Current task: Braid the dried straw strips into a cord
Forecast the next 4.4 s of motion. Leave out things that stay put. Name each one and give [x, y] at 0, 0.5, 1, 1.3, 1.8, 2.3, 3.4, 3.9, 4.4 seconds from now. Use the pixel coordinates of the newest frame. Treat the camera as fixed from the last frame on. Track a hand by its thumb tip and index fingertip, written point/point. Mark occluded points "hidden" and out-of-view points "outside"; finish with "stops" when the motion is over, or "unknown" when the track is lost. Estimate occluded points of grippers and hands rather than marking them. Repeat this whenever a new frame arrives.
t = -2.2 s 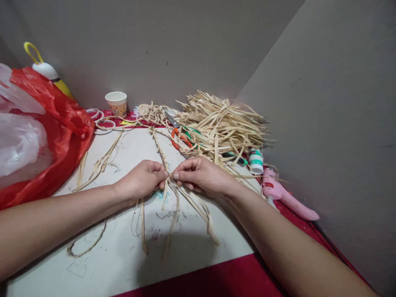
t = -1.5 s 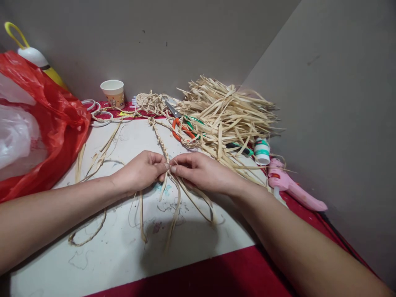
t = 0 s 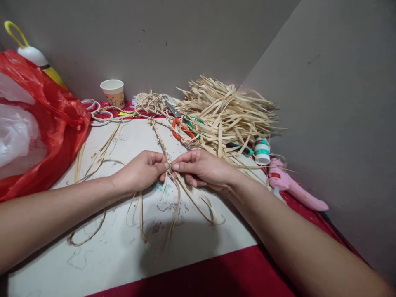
right hand: [172, 167]/[174, 175] [171, 165]/[173, 177] [168, 171]/[176, 171] [168, 165]/[177, 169] [180, 165]/[174, 164] [173, 165]/[174, 166] stops

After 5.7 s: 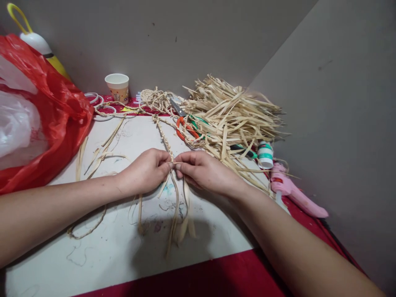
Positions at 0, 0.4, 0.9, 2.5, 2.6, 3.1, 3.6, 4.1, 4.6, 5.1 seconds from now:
braided straw cord with loose ends: [171, 158] [172, 157] [174, 158] [174, 159] [182, 166] [175, 157] [174, 158] [173, 159] stops
left hand: [174, 166]/[169, 176] [174, 167]/[173, 177] [170, 170]/[169, 181] [200, 218]/[181, 227] [181, 157]/[170, 167] [183, 171]/[181, 170] [176, 166]/[167, 173] [180, 165]/[170, 173] [176, 166]/[166, 175] [175, 168]/[166, 176]
right hand: [175, 166]/[177, 175] [176, 166]/[179, 177] [179, 168]/[186, 176] [174, 166]/[182, 172] [176, 165]/[185, 171] [175, 164]/[186, 170] [175, 168]/[177, 174] [175, 168]/[185, 176] [178, 169]/[183, 171] [176, 172]/[178, 180]

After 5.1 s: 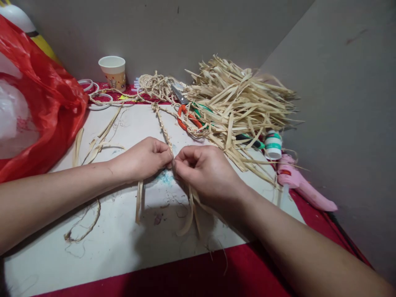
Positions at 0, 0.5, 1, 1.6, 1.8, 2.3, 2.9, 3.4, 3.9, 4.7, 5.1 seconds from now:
braided straw cord with loose ends: [171, 151] [172, 151] [172, 153] [173, 148] [175, 150] [176, 152] [175, 151] [172, 154] [169, 137] [175, 154] [174, 155]
left hand: [174, 160]/[164, 167] [177, 161]/[170, 170] [179, 159]/[169, 166] [180, 161]/[169, 167] [183, 162]/[172, 167] [176, 168]/[170, 169] [177, 170]/[169, 178] [161, 183]/[166, 177] [186, 163]/[181, 170] [179, 162]/[171, 169] [181, 162]/[171, 170]
right hand: [176, 164]/[178, 172] [177, 176]/[177, 173] [166, 216]/[175, 223] [170, 155]/[182, 166] [174, 156]/[187, 165] [174, 159]/[189, 164] [174, 162]/[188, 167] [173, 161]/[191, 169] [175, 161]/[187, 167] [174, 162]/[186, 165] [174, 166]/[185, 169]

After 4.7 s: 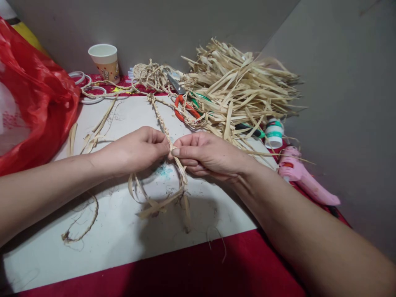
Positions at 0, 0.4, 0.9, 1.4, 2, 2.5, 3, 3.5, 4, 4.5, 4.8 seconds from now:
braided straw cord with loose ends: [170, 145] [169, 147] [166, 146] [163, 143] [162, 144] [150, 137] [152, 128] [152, 130] [152, 128] [149, 119] [147, 120]
left hand: [175, 154]/[166, 161] [177, 154]/[166, 162] [172, 155]/[162, 161] [169, 155]/[164, 165] [167, 156]/[158, 162] [159, 155]/[155, 158] [151, 155]/[149, 158] [151, 155]/[149, 159] [151, 154]/[149, 159] [145, 134]/[142, 138] [147, 133]/[144, 138]
right hand: [169, 154]/[181, 157] [169, 159]/[181, 161] [174, 155]/[180, 167] [169, 155]/[171, 164] [167, 170]/[173, 182] [166, 71]/[177, 102] [149, 95]/[154, 101] [147, 101]/[152, 98] [145, 91]/[149, 92] [180, 74]/[177, 73] [159, 107]/[144, 100]

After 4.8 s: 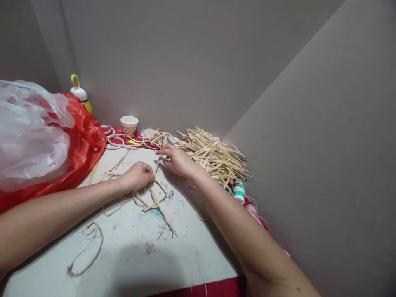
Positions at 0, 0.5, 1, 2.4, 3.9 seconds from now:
braided straw cord with loose ends: [156, 169] [158, 166] [163, 167] [196, 140] [109, 79]
left hand: [155, 179]/[153, 182] [153, 175]/[152, 180] [154, 180]/[151, 186] [194, 135]/[200, 138] [104, 70]/[100, 68]
right hand: [165, 162]/[155, 155] [176, 149]/[174, 150] [165, 145]/[166, 145] [201, 140]/[207, 135] [235, 162]/[225, 149]

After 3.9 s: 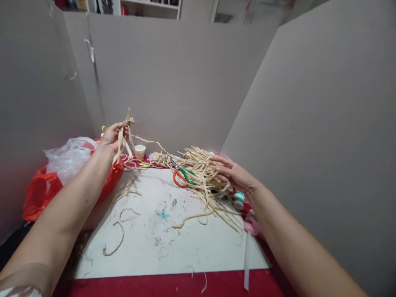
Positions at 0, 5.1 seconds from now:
braided straw cord with loose ends: [129, 130] [172, 116]
left hand: [126, 126]/[124, 126] [161, 106]/[172, 109]
right hand: [214, 169]/[209, 160] [188, 197]/[190, 201]

